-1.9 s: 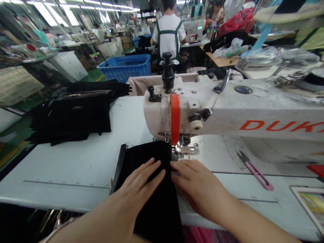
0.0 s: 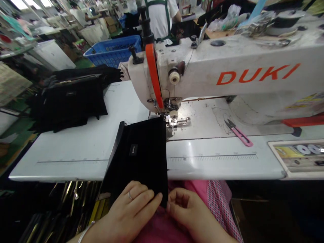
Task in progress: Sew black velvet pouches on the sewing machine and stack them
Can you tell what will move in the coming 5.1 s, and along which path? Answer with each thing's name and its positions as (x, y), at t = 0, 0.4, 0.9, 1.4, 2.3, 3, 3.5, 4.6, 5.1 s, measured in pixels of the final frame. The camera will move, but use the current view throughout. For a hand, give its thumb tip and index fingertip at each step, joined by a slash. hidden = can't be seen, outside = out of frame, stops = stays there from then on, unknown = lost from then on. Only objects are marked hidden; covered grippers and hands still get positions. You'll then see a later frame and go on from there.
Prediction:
black velvet zipper pouch: (139, 161) (139, 161) (140, 159) (143, 152) (141, 145) (141, 146) (141, 135) (140, 109) (139, 103)
left hand: (149, 206)/(162, 199) (151, 207)/(163, 199) (159, 153)/(166, 139) (159, 143)/(167, 132) (157, 180)/(165, 180) (161, 183)/(166, 181) (157, 169)/(166, 168) (158, 128)/(165, 129) (158, 120)/(162, 122)
right hand: (161, 206)/(170, 207) (173, 200)/(171, 200) (168, 195)/(164, 201) (168, 178)/(163, 184) (173, 183)/(169, 182) (173, 180)/(171, 184) (169, 173)/(165, 169) (171, 140)/(166, 132) (171, 135)/(165, 131)

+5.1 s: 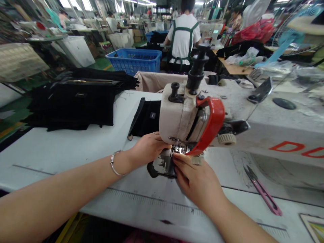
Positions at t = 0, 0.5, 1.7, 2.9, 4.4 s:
black velvet zipper pouch: (151, 122) (130, 141) (134, 180) (134, 175) (145, 136)
left hand: (167, 145)/(170, 147) (158, 161)/(164, 154) (157, 231)/(169, 203) (160, 215)/(172, 199) (165, 160)/(170, 160)
right hand: (179, 168)/(173, 161) (180, 169)/(173, 162) (184, 225)/(178, 228) (178, 203)/(169, 190) (184, 165)/(188, 169)

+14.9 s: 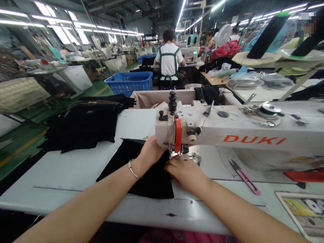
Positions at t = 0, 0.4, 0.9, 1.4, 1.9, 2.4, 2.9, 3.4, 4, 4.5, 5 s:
right hand: (172, 171)/(166, 172) (173, 177)/(166, 176) (173, 179)/(166, 178) (174, 180)/(166, 179) (174, 179)/(167, 178) (173, 180)/(166, 178) (198, 174)/(187, 169) (177, 211)/(176, 201) (177, 209)/(171, 205) (176, 211)/(173, 215) (180, 219)/(175, 221)

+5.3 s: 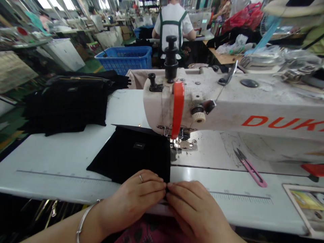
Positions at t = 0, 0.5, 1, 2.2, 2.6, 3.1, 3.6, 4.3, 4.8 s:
black velvet zipper pouch: (135, 157) (136, 146) (137, 143) (137, 143) (137, 142) (139, 129) (139, 120) (127, 133) (125, 161)
left hand: (160, 197)/(171, 197) (161, 178)/(168, 178) (160, 172)/(167, 172) (163, 175)/(171, 174) (161, 174)/(168, 175) (162, 152)/(168, 153) (165, 140)/(168, 141) (163, 144)/(169, 142) (158, 140)/(165, 139)
right hand: (173, 205)/(165, 196) (172, 186)/(164, 179) (175, 182)/(169, 181) (175, 183)/(168, 183) (174, 181)/(166, 175) (175, 163)/(169, 156) (174, 157)/(170, 150) stops

